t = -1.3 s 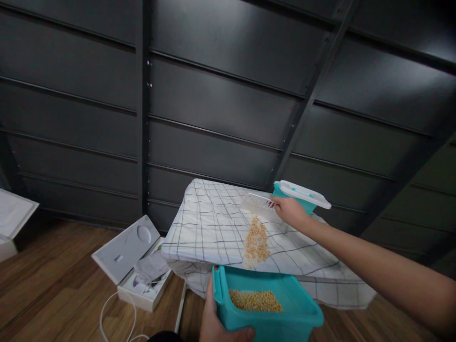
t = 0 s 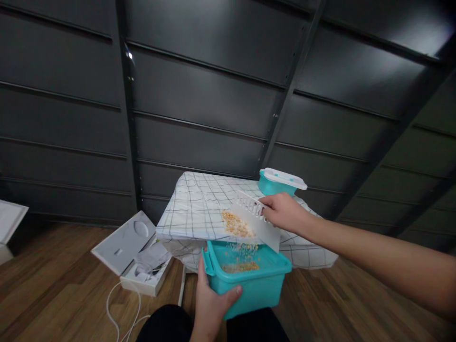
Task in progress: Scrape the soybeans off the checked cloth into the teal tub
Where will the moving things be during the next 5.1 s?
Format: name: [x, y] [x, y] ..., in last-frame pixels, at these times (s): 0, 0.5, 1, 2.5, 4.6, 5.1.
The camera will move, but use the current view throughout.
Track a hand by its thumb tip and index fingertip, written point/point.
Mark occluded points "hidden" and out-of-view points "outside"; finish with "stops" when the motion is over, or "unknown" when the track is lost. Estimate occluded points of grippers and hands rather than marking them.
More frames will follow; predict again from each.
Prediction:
white plastic scraper: [255, 219] [245, 199] [235, 208] [256, 224] [251, 219] [251, 219]
white tub lid with teal handle: [285, 178] [285, 178] [285, 178] [285, 178] [286, 162] [295, 209]
pile of soybeans and grains: [239, 228] [236, 225] [235, 225] [240, 271] hidden hidden
right hand: [267, 211]/[261, 218] [263, 194]/[252, 192] [259, 204]/[246, 203] [279, 227]/[260, 220] [303, 178]/[294, 171] unknown

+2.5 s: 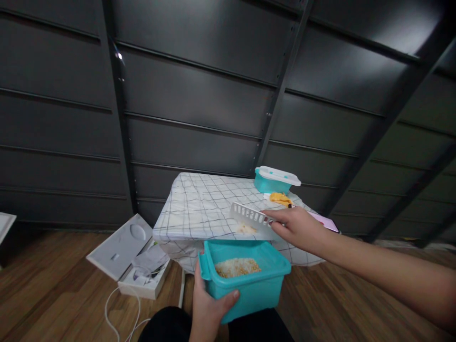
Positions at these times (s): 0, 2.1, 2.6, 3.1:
white tub lid with teal handle: [279, 175] [280, 160] [289, 205] outside
right hand: [274, 223]/[256, 217] [296, 174]/[288, 168] unknown

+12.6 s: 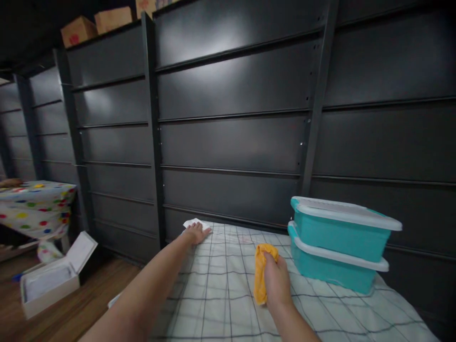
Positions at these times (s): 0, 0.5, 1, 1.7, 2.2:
yellow cleaning cloth: hidden [261, 288] [320, 273] [337, 300] [337, 300]
white tissue: [194, 224] [182, 233] [214, 262] [210, 301] hidden
left hand: [216, 229]/[209, 225] [178, 241]/[183, 240] [206, 254]/[213, 250] outside/[154, 299] [151, 315]/[165, 298]

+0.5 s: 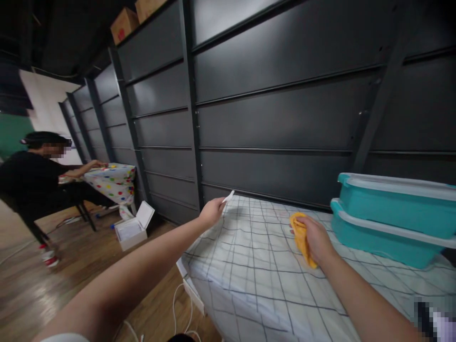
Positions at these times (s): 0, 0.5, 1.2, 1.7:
yellow cleaning cloth: [302, 238] [363, 235] [380, 255] [380, 255]
white tissue: [228, 198] [258, 218] [254, 246] hidden
left hand: [226, 203]/[228, 203] [252, 212]/[256, 211] [216, 258]/[214, 238] [213, 248]/[218, 241]
right hand: [296, 214]/[294, 216] [348, 239]/[351, 229] [252, 263]/[254, 252] unknown

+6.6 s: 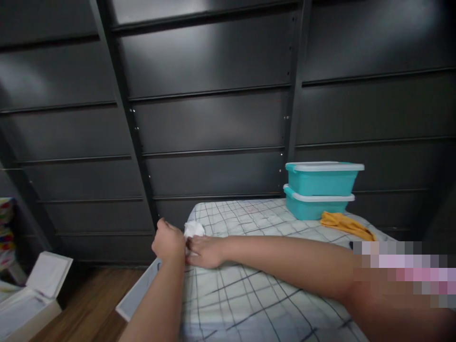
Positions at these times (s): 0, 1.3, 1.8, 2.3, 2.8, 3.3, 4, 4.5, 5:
yellow cleaning cloth: [346, 225] [346, 225] [346, 225] [337, 212] [295, 259] [279, 268] [286, 269] [281, 267] [253, 266]
white tissue: hidden [295, 300] [337, 253] [352, 269] [352, 269] [349, 251] [346, 235] stops
left hand: [169, 223]/[165, 219] [197, 222]/[193, 234] [311, 299]/[296, 265] outside/[337, 303] [299, 247]/[287, 240] [266, 247]/[266, 248] [259, 241]/[259, 242] [253, 247]/[242, 244] [232, 272]/[213, 252]

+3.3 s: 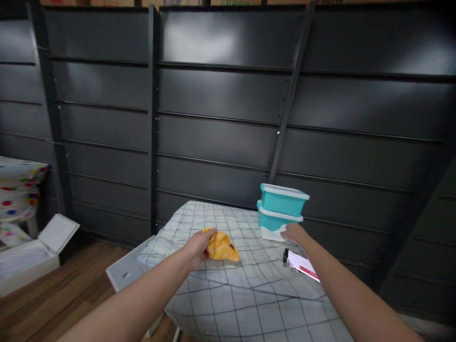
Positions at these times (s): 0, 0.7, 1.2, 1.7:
yellow cleaning cloth: [221, 247] [219, 243] [219, 243] [208, 246]
white tissue: [267, 247] [278, 242] stops
left hand: [216, 232]/[216, 234] [209, 224]/[209, 226] [205, 227]/[201, 226] [194, 245]/[186, 233]

